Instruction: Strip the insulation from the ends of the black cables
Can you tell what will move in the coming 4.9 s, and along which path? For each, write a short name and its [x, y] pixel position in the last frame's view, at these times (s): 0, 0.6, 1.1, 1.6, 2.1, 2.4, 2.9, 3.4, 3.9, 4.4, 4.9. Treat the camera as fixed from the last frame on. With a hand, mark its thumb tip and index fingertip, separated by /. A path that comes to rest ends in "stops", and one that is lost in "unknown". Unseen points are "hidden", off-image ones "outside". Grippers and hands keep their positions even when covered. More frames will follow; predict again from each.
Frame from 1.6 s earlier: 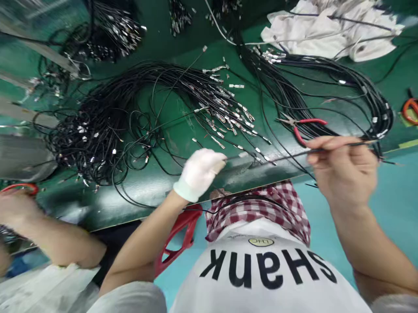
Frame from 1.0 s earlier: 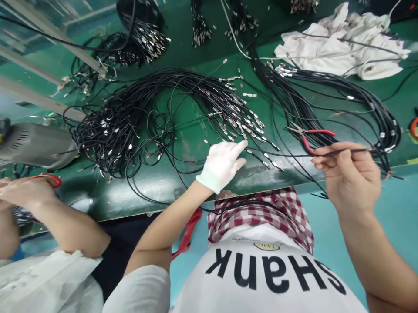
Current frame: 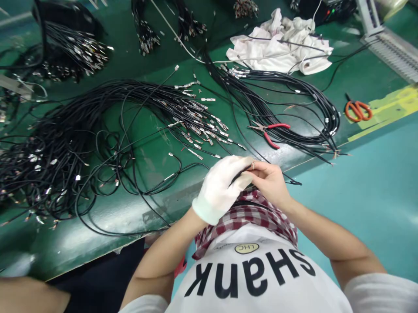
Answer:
red-handled pliers: [268, 131] [268, 131] [265, 131] [275, 130] [271, 181] [271, 188] [270, 189] [271, 191] [271, 193] [271, 194] [274, 200]
black cable: [244, 171] [247, 173] [231, 179] [224, 178] [222, 189] [224, 192] [224, 194] [225, 196] [226, 197] [227, 197] [228, 204]
left hand: [249, 175]/[253, 162] [246, 176]/[250, 174] [239, 178]/[243, 181] [233, 177]/[236, 179] [230, 186]/[237, 192] [231, 190]/[238, 194] [229, 192]/[236, 198] [232, 194]/[236, 201] [233, 196]/[237, 200] [232, 195]/[237, 201] [232, 200]/[235, 206]
right hand: [244, 175]/[242, 172] [256, 174]/[252, 172] [266, 147]/[269, 131] [278, 140]/[274, 126] [269, 195]/[259, 180] [269, 194]/[262, 182] [268, 193]/[262, 181] [270, 195]/[261, 185] [270, 202]/[260, 189] [268, 200]/[264, 190] [270, 208]/[269, 200]

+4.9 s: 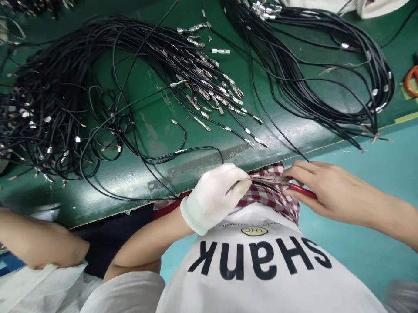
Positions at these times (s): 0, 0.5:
right hand: [289, 192]/[287, 183] [292, 189]/[289, 174]

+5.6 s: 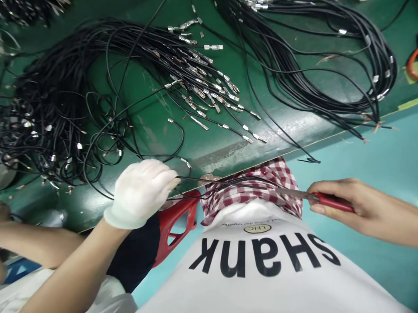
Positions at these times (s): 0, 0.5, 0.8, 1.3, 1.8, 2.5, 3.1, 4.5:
red-handled pliers: hidden [305, 184] [302, 180] [275, 94] [271, 93] [276, 95] stops
black cable: [186, 178] [255, 177] [252, 171] [227, 159] [226, 154] [233, 141] [260, 145] [250, 142]
left hand: [181, 179]/[177, 179] [256, 179]/[253, 176] [249, 170]/[249, 172] [243, 157]/[242, 162] [242, 151]/[241, 157] [249, 149]/[234, 126] [245, 162]/[249, 163] [233, 162]/[238, 163]

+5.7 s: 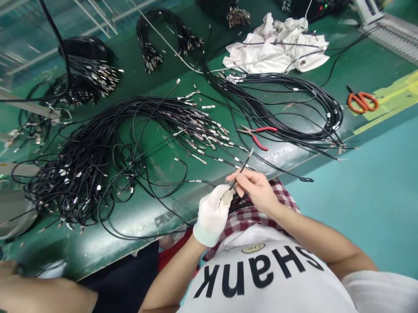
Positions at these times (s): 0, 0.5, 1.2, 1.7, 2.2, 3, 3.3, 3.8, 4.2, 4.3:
black cable: [236, 179] [238, 181] [240, 182] [240, 183] [244, 188] [246, 180] [249, 182] [250, 188] stops
left hand: [230, 192]/[233, 191] [231, 196]/[234, 195] [231, 197]/[233, 196] [231, 197]/[235, 196] [234, 199]/[237, 197] [234, 196]/[238, 194] [237, 199]/[239, 199] [237, 205]/[238, 205] [237, 208]/[239, 209] [237, 209]/[239, 209]
right hand: [236, 176]/[227, 179] [245, 168]/[237, 176] [250, 163]/[243, 172] [249, 168]/[242, 175] [256, 172]/[252, 171] [257, 171]/[251, 166] [248, 181]/[244, 183] [263, 170]/[261, 171] [263, 167]/[262, 169] [263, 166]/[261, 169]

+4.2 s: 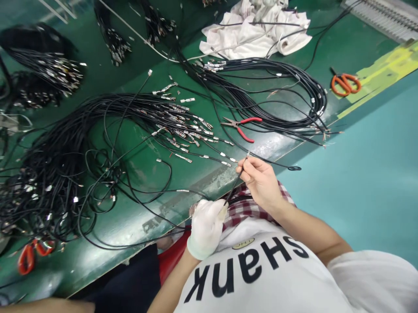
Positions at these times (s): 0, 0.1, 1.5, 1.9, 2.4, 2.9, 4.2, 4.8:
black cable: [235, 185] [235, 186] [222, 195] [225, 199] [216, 206] [225, 204] [205, 190] [212, 194]
left hand: [224, 207]/[227, 207] [224, 207]/[227, 207] [200, 206]/[205, 201] [199, 206]/[206, 202] [194, 215]/[197, 212] [209, 227]/[211, 225] [222, 206]/[221, 225] [219, 201]/[216, 215]
right hand: [244, 163]/[244, 165] [244, 162]/[244, 165] [252, 189]/[248, 181] [255, 202]/[251, 192] [241, 200]/[239, 201] [243, 192]/[238, 192] [223, 206]/[221, 194] [218, 192]/[224, 200]

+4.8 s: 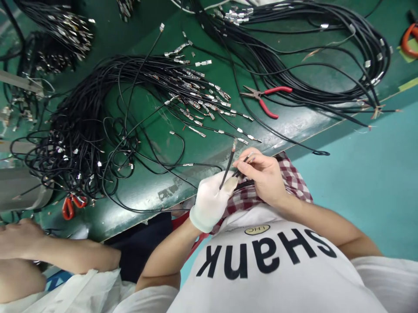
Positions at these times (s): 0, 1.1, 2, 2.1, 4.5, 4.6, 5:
black cable: [227, 169] [219, 161] [222, 163] [218, 163] [210, 168] stops
black cable: [240, 170] [235, 163] [237, 164] [234, 163] [217, 161] stops
left hand: [235, 176]/[231, 191] [231, 175]/[230, 193] [235, 175]/[231, 192] [233, 174]/[228, 192] [217, 176]/[218, 174] stops
right hand: [237, 165]/[242, 175] [240, 169]/[240, 164] [235, 167]/[238, 172] [233, 174]/[234, 173] unknown

